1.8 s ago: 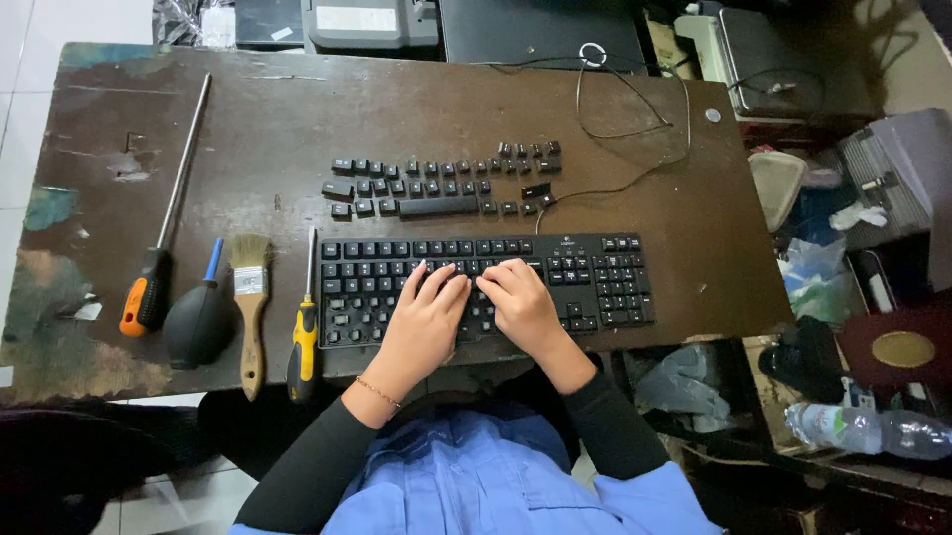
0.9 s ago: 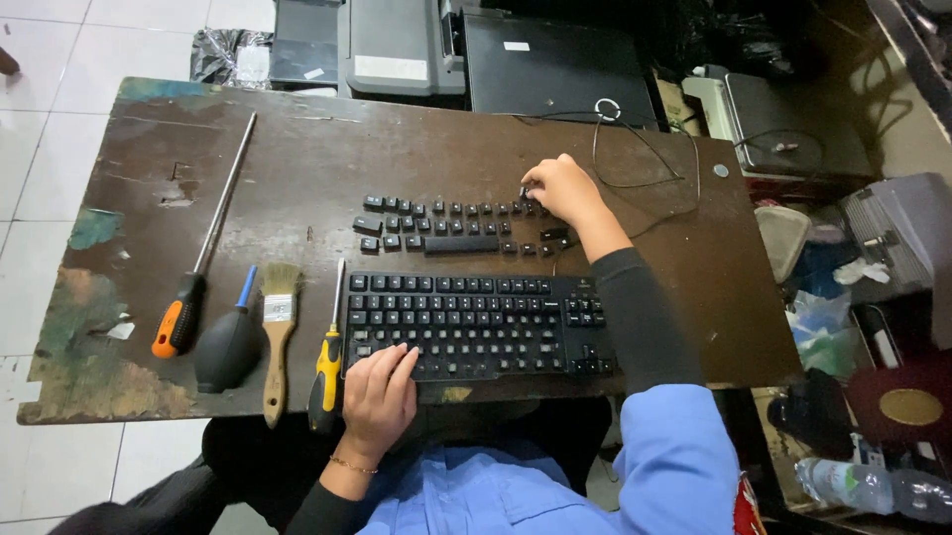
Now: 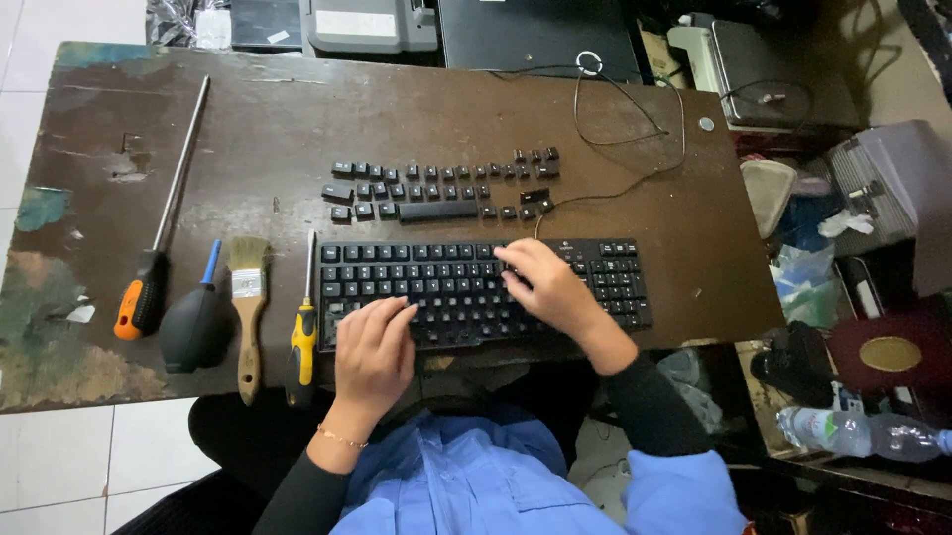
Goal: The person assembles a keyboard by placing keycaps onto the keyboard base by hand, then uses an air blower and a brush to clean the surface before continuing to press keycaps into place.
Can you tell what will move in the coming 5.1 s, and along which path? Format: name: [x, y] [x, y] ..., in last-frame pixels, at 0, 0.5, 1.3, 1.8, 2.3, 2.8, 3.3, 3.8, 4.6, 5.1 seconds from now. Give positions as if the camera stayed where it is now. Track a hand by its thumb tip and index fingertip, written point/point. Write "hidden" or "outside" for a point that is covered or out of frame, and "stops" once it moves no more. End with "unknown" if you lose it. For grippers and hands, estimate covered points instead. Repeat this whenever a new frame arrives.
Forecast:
small black keycap: [501, 265] [485, 288] [493, 286] [493, 284] [493, 284] [493, 282] [494, 280] [492, 281] [487, 290] [487, 290]
left hand: [402, 331]/[415, 306] [462, 320]/[480, 294] [465, 314]/[484, 293] [466, 313]/[485, 292] [469, 311]/[484, 292] [471, 310]/[484, 293] [470, 310]/[486, 291] [469, 313]/[484, 294] [466, 315]/[479, 294] [414, 326]/[427, 308]
right hand: [506, 273]/[495, 254] [495, 293]/[490, 289] [502, 295]/[494, 291] [501, 294]/[493, 290] [503, 291]/[494, 290] [502, 290]/[493, 289] [503, 288]/[493, 287] [504, 292]/[491, 291] [530, 253]/[509, 253] [525, 165]/[515, 160]

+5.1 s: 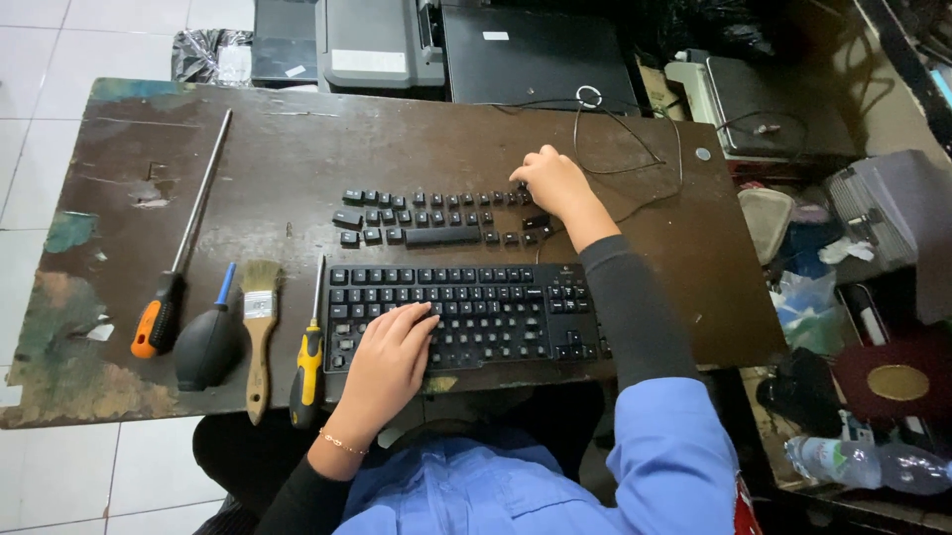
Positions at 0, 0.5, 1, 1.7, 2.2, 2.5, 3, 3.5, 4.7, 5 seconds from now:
small black keycap: [522, 184] [520, 165] [519, 297] [511, 303] [511, 306] [512, 304] [511, 304] [512, 304] [503, 305] [503, 305]
small black keycap: [541, 180] [541, 180] [541, 180] [541, 180] [541, 180] [541, 180] [541, 180] [541, 180] [525, 175] [522, 174]
left hand: [424, 339]/[436, 321] [427, 337]/[439, 319] [464, 337]/[475, 322] [484, 335]/[505, 313] [485, 335]/[505, 312] [485, 331]/[504, 314] [488, 329]/[502, 314] [487, 331]/[502, 311] [399, 344]/[408, 323] [399, 343]/[410, 322]
right hand: [530, 187]/[521, 182] [528, 172]/[511, 165] [522, 302]/[512, 291] [519, 313]/[513, 310] [521, 312]/[515, 311] [522, 310]/[514, 310] [519, 310]/[510, 310] [533, 307]/[515, 306] [530, 187]/[526, 174] [528, 184]/[522, 171]

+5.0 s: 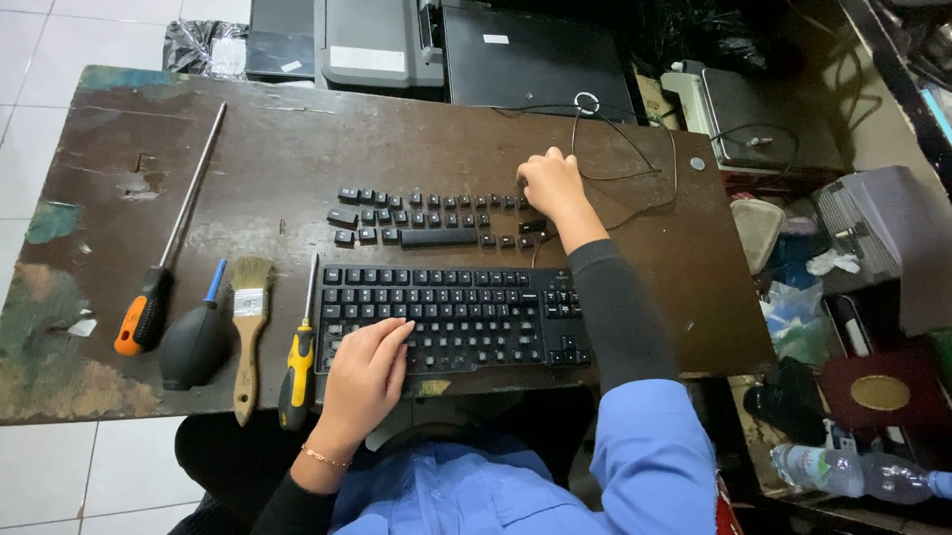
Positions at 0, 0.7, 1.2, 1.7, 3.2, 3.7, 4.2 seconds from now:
small black keycap: [524, 180] [538, 293] [523, 303] [521, 300] [524, 303] [528, 303] [521, 313]
left hand: [399, 347]/[411, 326] [463, 345]/[478, 328] [498, 328]/[514, 311] [504, 319]/[515, 312] [514, 310]/[510, 312] [520, 312]/[518, 314] [517, 330]/[520, 321]
right hand: [528, 190]/[524, 177] [542, 301]/[533, 292] [531, 312]/[524, 302] [529, 314]/[523, 314] [532, 311]/[525, 310] [534, 315]/[525, 312] [558, 304]/[539, 304]

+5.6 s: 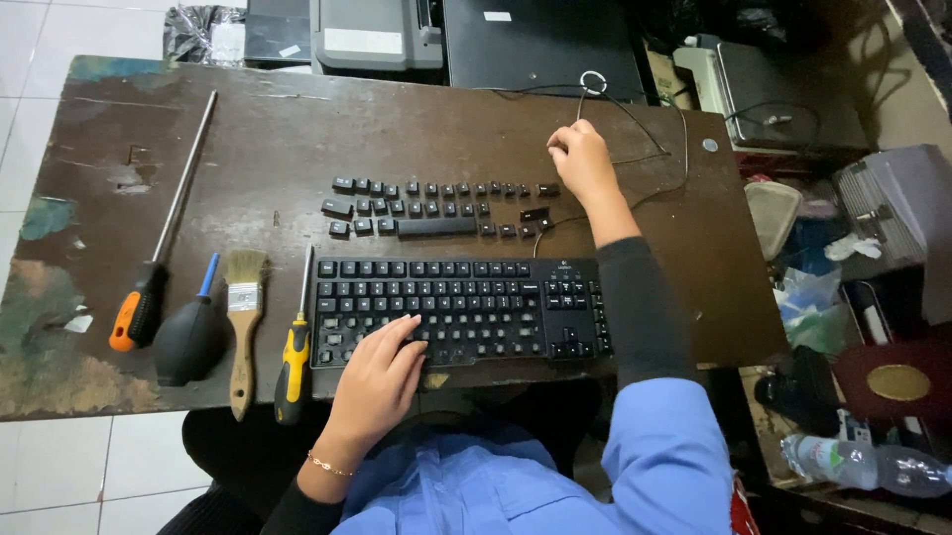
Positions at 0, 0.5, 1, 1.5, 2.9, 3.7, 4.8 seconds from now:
black keycap: [556, 147] [555, 291] [529, 324] [525, 320] [526, 314] stops
left hand: [421, 357]/[422, 346] [453, 366]/[457, 356] [459, 375]/[463, 363] [494, 345]/[515, 320] [513, 310]/[505, 318] [511, 299]/[510, 302] [452, 319]/[462, 310]
right hand: [554, 147]/[551, 149] [552, 291]/[551, 286] [527, 325]/[527, 323] [532, 323]/[527, 320] [535, 319]/[529, 317] [552, 318]/[532, 309] [548, 308]/[529, 310]

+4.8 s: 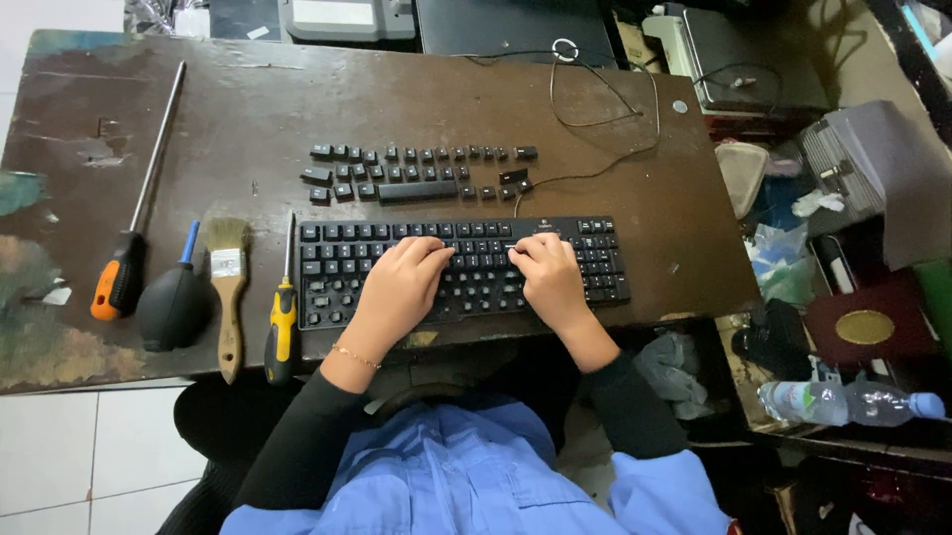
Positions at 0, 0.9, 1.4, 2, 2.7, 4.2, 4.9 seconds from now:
wide black keycap: [321, 152] [321, 152] [312, 162] [277, 128] [298, 279] [314, 277] [315, 282]
left hand: [438, 267]/[447, 258] [269, 282]/[277, 288] [257, 302]/[258, 284] [268, 294]/[269, 279] [292, 291]/[294, 279] [316, 306]/[320, 291] [299, 293]/[302, 281]
right hand: [529, 256]/[512, 259] [458, 198]/[445, 189] [330, 169]/[320, 150] [302, 134]/[279, 127] [319, 288]/[315, 288] [332, 275]/[321, 283] [344, 154]/[341, 142]

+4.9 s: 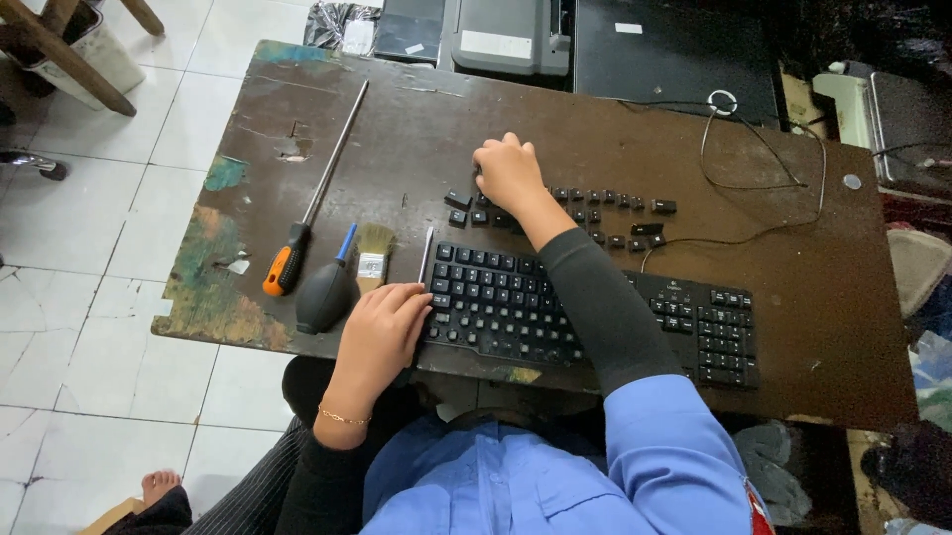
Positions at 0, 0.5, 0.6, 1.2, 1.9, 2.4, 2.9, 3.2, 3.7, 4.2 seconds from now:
small black keycap: [479, 169] [458, 270] [463, 293] [454, 303] stops
left hand: [427, 310]/[431, 299] [436, 308]/[442, 301] [438, 311]/[444, 303] [443, 315]/[449, 308] [443, 316]/[451, 304] [443, 316]/[452, 304] [442, 316]/[451, 304] [442, 315]/[452, 304] [445, 312]/[452, 304] [451, 310]/[450, 311]
right hand: [482, 179]/[481, 167] [462, 274]/[458, 269] [467, 294]/[466, 292] [458, 310]/[461, 311] [460, 310]/[460, 310] [459, 310]/[464, 311] [462, 306]/[462, 308] [458, 307]/[458, 306] [465, 305]/[460, 309] [467, 307]/[460, 310]

